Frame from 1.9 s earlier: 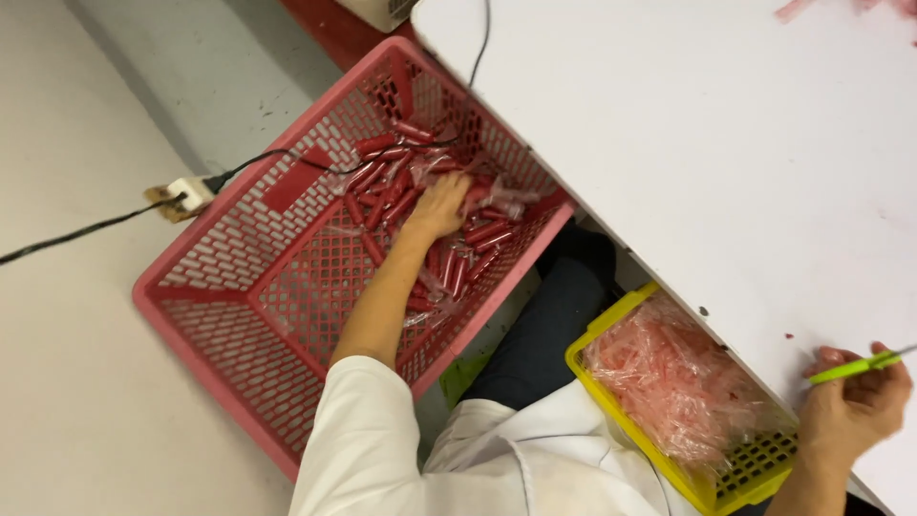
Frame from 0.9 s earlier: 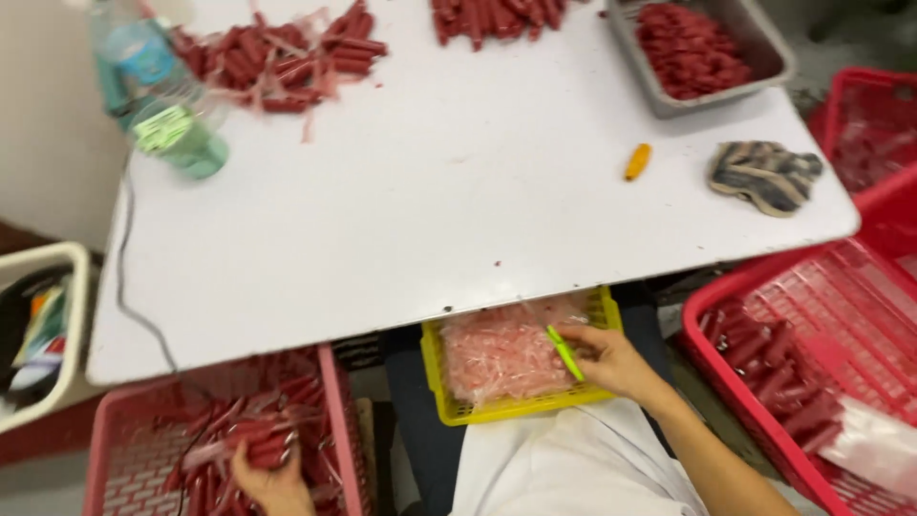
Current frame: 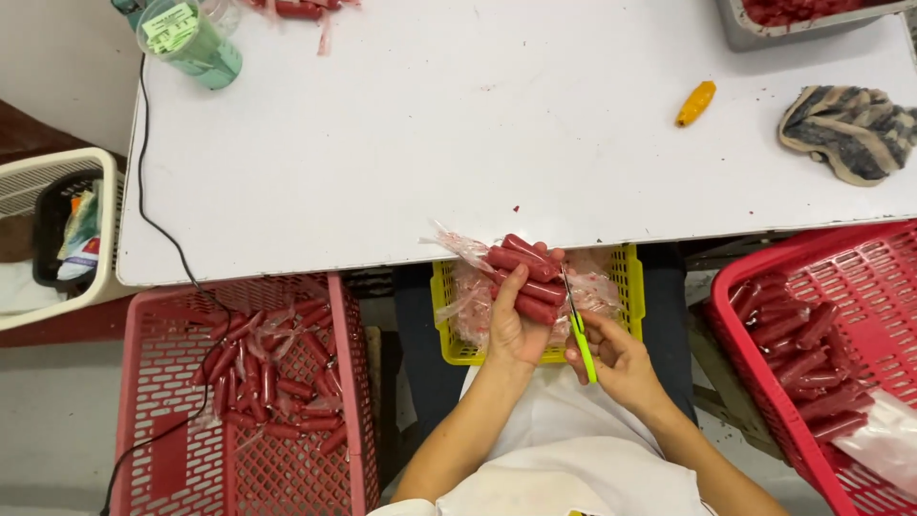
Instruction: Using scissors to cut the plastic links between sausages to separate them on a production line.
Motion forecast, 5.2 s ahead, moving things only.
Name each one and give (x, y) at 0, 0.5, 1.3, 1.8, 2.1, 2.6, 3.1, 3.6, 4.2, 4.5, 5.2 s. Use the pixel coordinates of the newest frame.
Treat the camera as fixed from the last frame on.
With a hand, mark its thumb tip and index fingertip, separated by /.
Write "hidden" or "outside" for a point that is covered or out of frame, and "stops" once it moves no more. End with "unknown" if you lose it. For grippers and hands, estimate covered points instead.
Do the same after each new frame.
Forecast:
green-handled scissors: (576, 324) (571, 330) (566, 336) (567, 344) (566, 328) (572, 336) (581, 335) (586, 341) (579, 350) (570, 344) (585, 348)
bunch of red sausages: (526, 278) (492, 284) (506, 290) (494, 287) (508, 289) (505, 290) (528, 310) (531, 309) (535, 308) (538, 314) (535, 317)
left hand: (522, 266)/(528, 245) (511, 280)/(489, 252) (528, 280)/(500, 259) (502, 277)/(490, 257) (519, 281)/(506, 259) (515, 276)/(512, 264) (552, 335)/(534, 303) (552, 333)/(540, 299) (540, 334)/(536, 296) (541, 339)/(538, 300) (539, 344)/(536, 307)
right hand: (568, 356)/(572, 311) (570, 357)/(563, 324) (569, 359)/(556, 337) (569, 371)/(559, 348) (566, 356)/(557, 331) (572, 364)/(566, 338) (599, 370)/(581, 323) (591, 368)/(582, 328) (588, 377)/(575, 336) (574, 374)/(569, 331) (587, 378)/(585, 339)

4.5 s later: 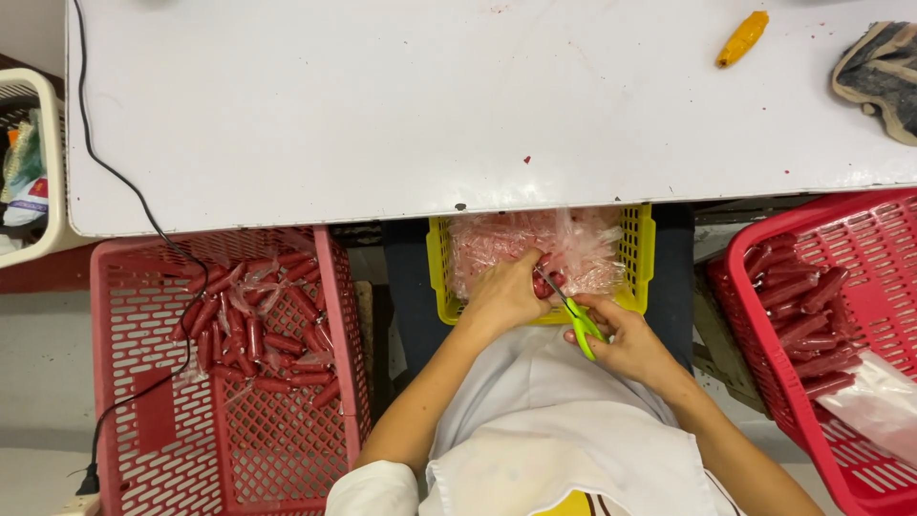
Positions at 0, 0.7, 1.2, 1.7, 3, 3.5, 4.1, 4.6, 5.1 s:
green-handled scissors: (572, 308) (587, 312) (593, 318) (589, 315) (869, 318) (686, 235) (502, 150) (527, 135) (552, 124)
bunch of red sausages: (543, 280) (540, 282) (532, 284) (540, 289) (861, 306) hidden hidden hidden hidden
left hand: (546, 307)/(543, 264) (543, 311)/(541, 270) (539, 314)/(538, 269) (545, 322)/(543, 272) outside/(868, 271) (539, 219)/(540, 202) (235, 330)/(216, 310) (249, 269)/(218, 279) (297, 295)/(289, 293)
right hand: (575, 339)/(571, 295) (587, 342)/(587, 303) (592, 350)/(589, 310) (592, 341)/(581, 304) (874, 325)/(841, 281) unknown

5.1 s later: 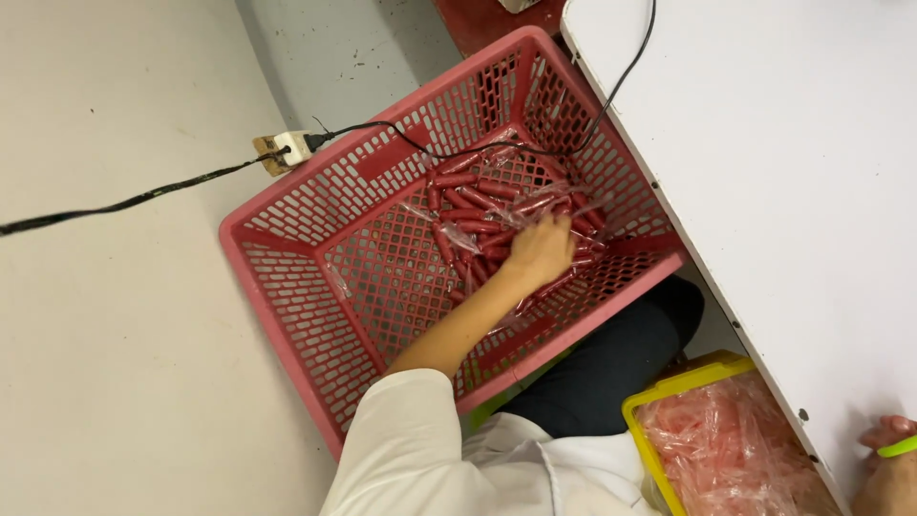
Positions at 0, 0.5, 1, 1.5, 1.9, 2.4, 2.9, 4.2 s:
green-handled scissors: (903, 446) (902, 446) (909, 436) outside (900, 444) (912, 439) (834, 511) outside
bunch of red sausages: hidden hidden hidden hidden (483, 170) (484, 217) (482, 226) outside
left hand: (573, 243)/(563, 229) (461, 193)/(476, 157) (463, 215)/(454, 198) (514, 199)/(506, 154) (511, 189)/(490, 165) (497, 240)/(479, 192) (490, 249)/(487, 218) outside/(758, 510)
right hand: (886, 427)/(882, 422) (897, 424)/(883, 427) (895, 419)/(878, 425) (904, 423)/outside (896, 417)/(881, 424) (904, 420)/(891, 424) outside/(824, 506) outside

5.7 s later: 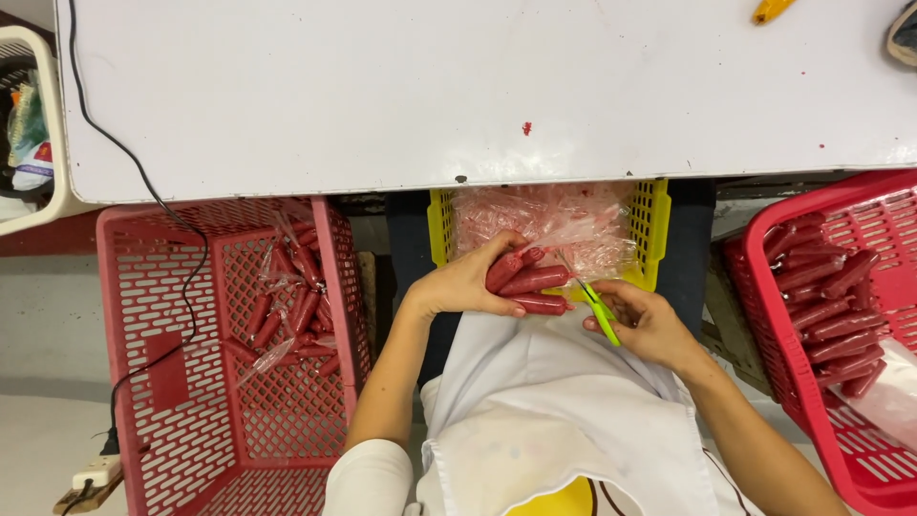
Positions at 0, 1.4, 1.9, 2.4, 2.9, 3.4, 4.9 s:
green-handled scissors: (592, 298) (575, 290) (569, 293) (570, 294) (594, 303) (579, 298) (577, 285)
bunch of red sausages: (526, 280) (526, 284) (521, 288) (520, 290) (492, 257) (510, 254) (504, 254)
left hand: (524, 317)/(528, 252) (523, 318)/(536, 260) (521, 323)/(533, 267) (515, 322)/(529, 269) (485, 264)/(505, 234) (515, 254)/(529, 240) (490, 253)/(520, 254)
right hand: (594, 328)/(592, 290) (588, 314)/(576, 282) (581, 320)/(571, 286) (578, 320)/(570, 288) (601, 335)/(597, 297) (584, 321)/(578, 286) (575, 318)/(573, 282)

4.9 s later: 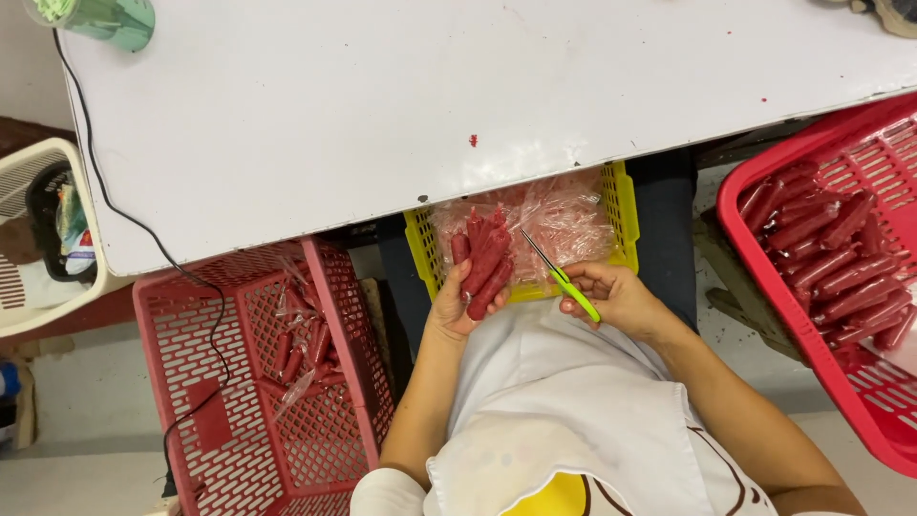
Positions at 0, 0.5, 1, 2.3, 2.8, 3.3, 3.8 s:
green-handled scissors: (562, 278) (739, 246) (914, 264) (531, 47) (525, 51) (525, 54) (536, 49)
bunch of red sausages: (484, 259) (633, 228) (913, 270) hidden hidden hidden hidden
left hand: (469, 261)/(501, 257) (650, 249)/(633, 204) (863, 293)/outside (472, 228)/(472, 220) (504, 233)/(501, 227) (457, 249)/(462, 238) (481, 263)/(493, 247)
right hand: (564, 310)/(558, 275) (725, 269)/(726, 213) outside (527, 80)/(529, 50) (509, 85)/(527, 49) (515, 85)/(527, 51) (523, 81)/(532, 52)

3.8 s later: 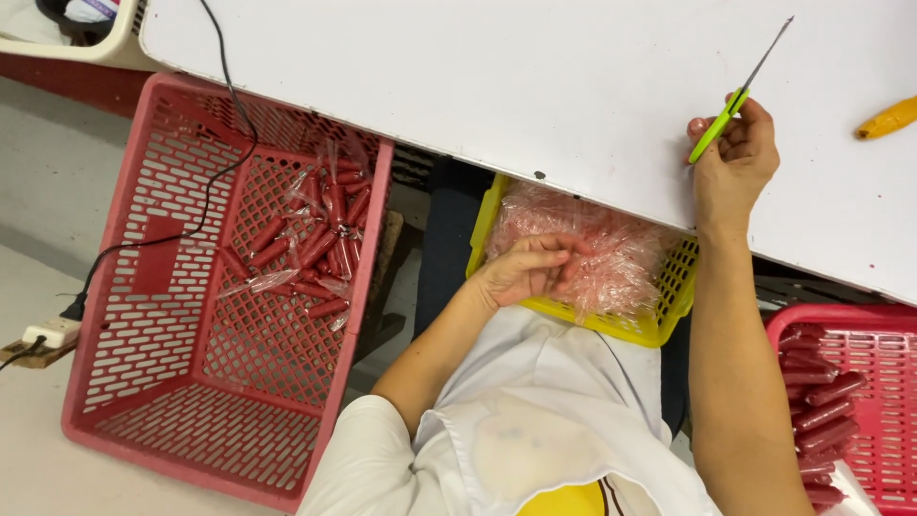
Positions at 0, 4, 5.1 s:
green-handled scissors: (736, 100) (679, 187) (595, 297)
bunch of red sausages: hidden (241, 249) (567, 256)
left hand: (568, 261)/(586, 253) (252, 254)/(240, 206) (589, 289)/(579, 227)
right hand: (700, 121)/(730, 101) (655, 181)/(658, 182) (582, 327)/(598, 287)

